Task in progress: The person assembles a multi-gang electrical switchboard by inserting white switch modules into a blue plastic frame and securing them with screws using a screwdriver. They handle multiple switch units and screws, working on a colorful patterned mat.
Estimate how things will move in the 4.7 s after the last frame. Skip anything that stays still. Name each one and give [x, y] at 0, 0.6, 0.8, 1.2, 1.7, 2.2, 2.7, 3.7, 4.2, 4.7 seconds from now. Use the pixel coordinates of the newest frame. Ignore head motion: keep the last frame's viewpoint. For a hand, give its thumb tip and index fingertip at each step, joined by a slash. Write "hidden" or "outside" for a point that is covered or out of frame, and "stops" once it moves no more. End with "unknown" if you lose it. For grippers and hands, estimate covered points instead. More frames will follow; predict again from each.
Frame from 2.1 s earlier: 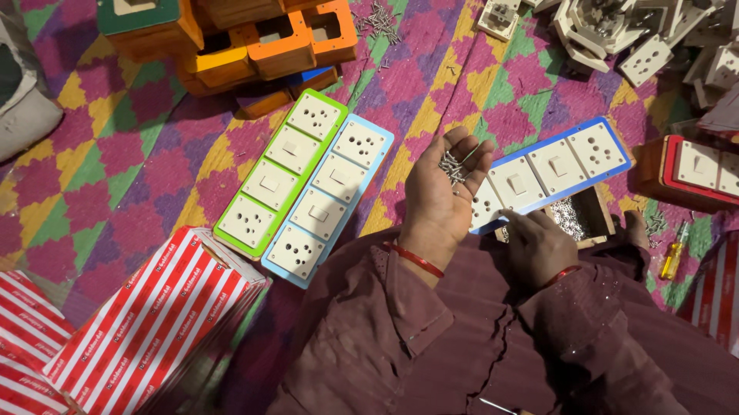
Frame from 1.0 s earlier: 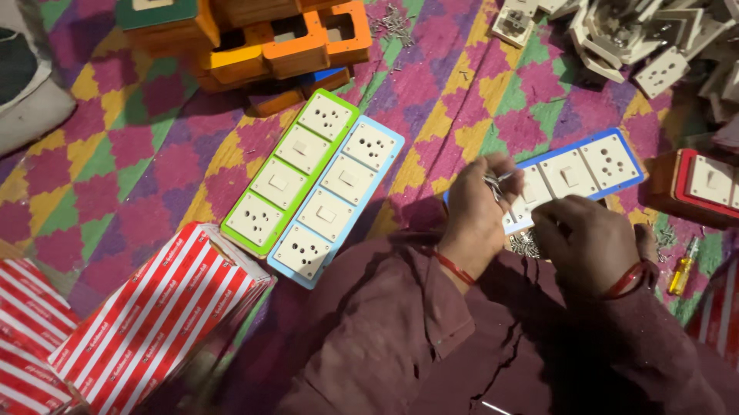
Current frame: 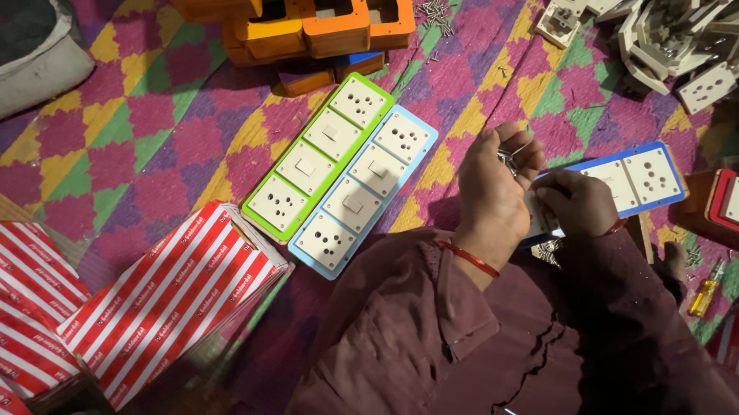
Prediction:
handful of small screws: [508, 161] [511, 158] [511, 159] [509, 158] [540, 174] [530, 165] [530, 163] [523, 163] [522, 162] [549, 173]
left hand: [487, 134]/[513, 129] [491, 133]/[517, 127] [492, 131]/[518, 126] [490, 133]/[518, 127] [531, 150]/[558, 152] [514, 135]/[539, 132] [512, 136]/[540, 132] [507, 134]/[533, 130] [507, 135]/[533, 132] [544, 154]/[575, 155]
right hand: [542, 191]/[540, 182] [538, 184]/[540, 176] [559, 186]/[556, 173] [530, 203]/[533, 192] [547, 207]/[545, 182] [579, 204]/[580, 198] [518, 236]/[518, 231] [511, 263]/[509, 254] [516, 251]/[519, 247] [550, 197]/[557, 181]

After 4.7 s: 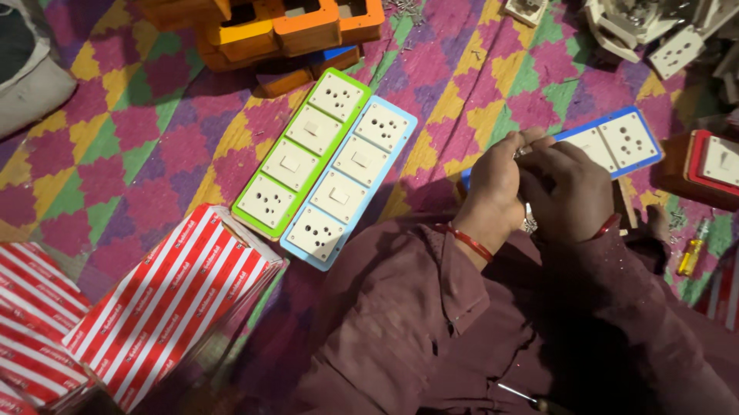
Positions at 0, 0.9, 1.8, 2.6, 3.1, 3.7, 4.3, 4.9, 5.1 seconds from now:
handful of small screws: [521, 151] [476, 128] [484, 128] [485, 129] [495, 135] [615, 199] [733, 263] hidden hidden
left hand: [513, 132]/[543, 131] [455, 101]/[480, 92] [462, 102]/[487, 93] [465, 104]/[491, 96] [484, 111]/[508, 110] [697, 316]/[677, 277] [554, 149]/[563, 161] [528, 137]/[533, 141] [570, 177]/[555, 143]
right hand: [517, 172]/[522, 155] [490, 178]/[491, 172] [495, 194]/[500, 187] [493, 197]/[496, 185] [554, 178]/[541, 169] [645, 208]/[630, 187] outside outside outside

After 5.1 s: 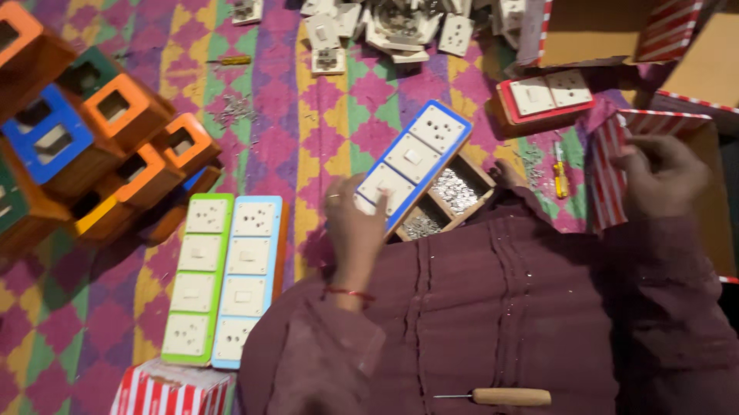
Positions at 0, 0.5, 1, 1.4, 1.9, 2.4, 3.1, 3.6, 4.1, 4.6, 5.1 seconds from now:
blue switchboard plate with white modules: [398, 175] [406, 176] [401, 167] [415, 180] [408, 191] [412, 235] [424, 242] [403, 260] [419, 280] [412, 285] [400, 278]
left hand: [388, 192]/[360, 172] [408, 226]/[383, 160] [401, 204]/[384, 157] [392, 223]/[399, 169] [393, 223]/[387, 161] [368, 232]/[410, 191] [436, 211]/[371, 196] [425, 227]/[372, 178] [455, 270]/[431, 192] [444, 254]/[423, 181] [422, 247]/[394, 175]
right hand: [624, 147]/[624, 144] [468, 146]/[479, 116] [481, 136]/[492, 114] [505, 123]/[494, 126] [510, 157]/[500, 158] [519, 271]/[517, 262] [500, 324]/[504, 314] [493, 340]/[510, 348] [470, 165]/[437, 157] [448, 176]/[435, 160] [457, 209]/[451, 201]

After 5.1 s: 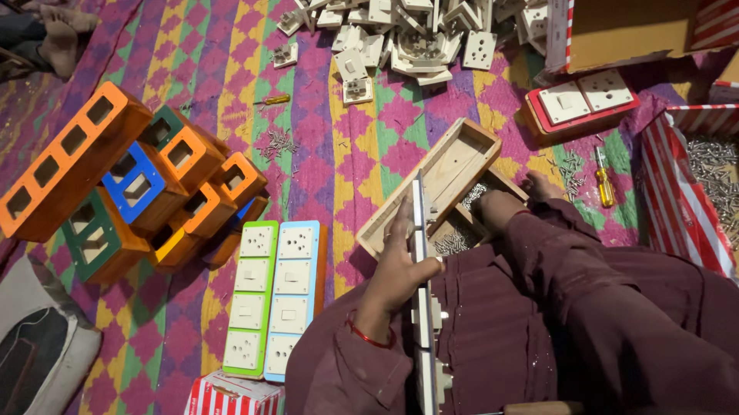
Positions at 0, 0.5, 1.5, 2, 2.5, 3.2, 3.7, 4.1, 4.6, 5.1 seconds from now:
blue switchboard plate with white modules: [425, 297] [427, 297] [426, 300] [423, 299] [423, 299] [425, 299] [422, 299] [412, 298] [412, 286] [408, 290]
left hand: [436, 268]/[405, 200] [441, 275]/[415, 195] [442, 271]/[419, 196] [440, 266]/[416, 198] [439, 264]/[417, 197] [442, 262]/[417, 193] [439, 259]/[415, 196] [427, 251]/[407, 190] [422, 244]/[413, 189] [419, 243]/[408, 190]
right hand: [487, 221]/[481, 213] [463, 193]/[461, 189] [448, 198]/[445, 197] [446, 196]/[440, 196] [460, 205]/[445, 193] [460, 208]/[447, 196] [489, 216]/[485, 212] [474, 220]/[468, 202] [458, 197]/[456, 194] [435, 206]/[430, 204]

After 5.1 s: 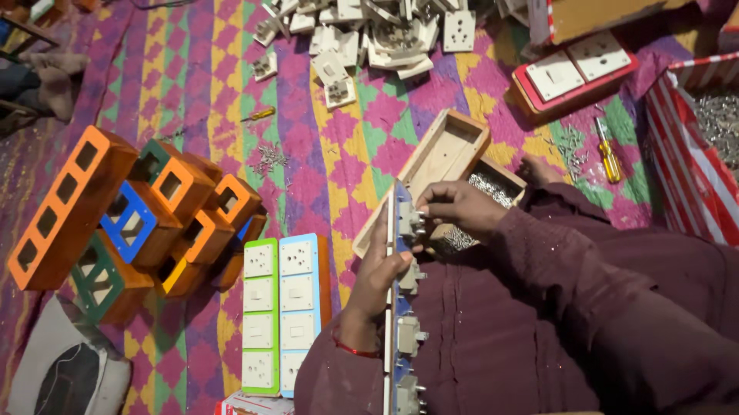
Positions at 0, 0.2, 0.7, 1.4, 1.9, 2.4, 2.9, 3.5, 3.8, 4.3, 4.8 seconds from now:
blue switchboard plate with white modules: [400, 305] [399, 307] [402, 308] [402, 308] [402, 307] [405, 310] [406, 310] [411, 311] [419, 311] [418, 285] [400, 278]
left hand: [404, 257]/[390, 202] [405, 257]/[390, 204] [409, 261]/[391, 204] [410, 261]/[392, 204] [412, 260]/[392, 203] [416, 263]/[400, 208] [418, 265]/[398, 209] [428, 266]/[403, 207] [441, 270]/[416, 210] [428, 271]/[411, 215] [406, 252]/[380, 204]
right hand: [423, 211]/[418, 210] [424, 215]/[419, 213] [423, 211]/[418, 212] [425, 220]/[417, 213] [431, 224]/[425, 213] [434, 220]/[424, 211] [432, 226]/[424, 211] [432, 187]/[422, 184] [430, 192]/[409, 196] [452, 159]/[447, 164] [479, 209]/[465, 196]

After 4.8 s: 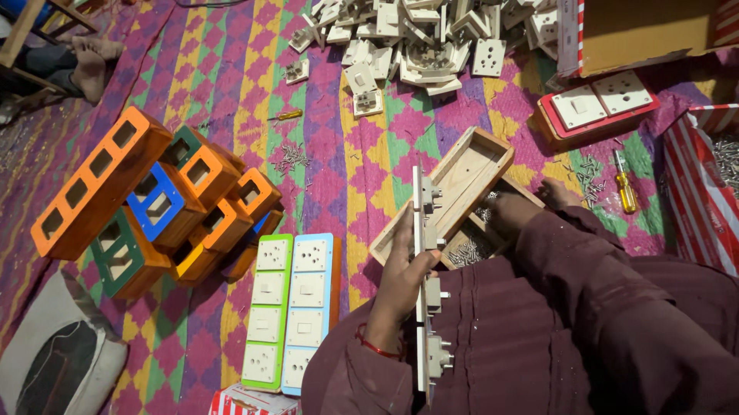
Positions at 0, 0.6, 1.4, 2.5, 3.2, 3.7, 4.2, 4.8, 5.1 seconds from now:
left hand: [433, 254]/[409, 205] [433, 252]/[409, 205] [442, 259]/[422, 210] stops
right hand: [497, 224]/[484, 210] [496, 226]/[496, 222] [450, 212]/[445, 206] [441, 218]/[440, 204] [453, 218]/[444, 199] [461, 219]/[444, 201] [457, 217]/[444, 202] [461, 213]/[444, 202] [464, 216]/[446, 199]

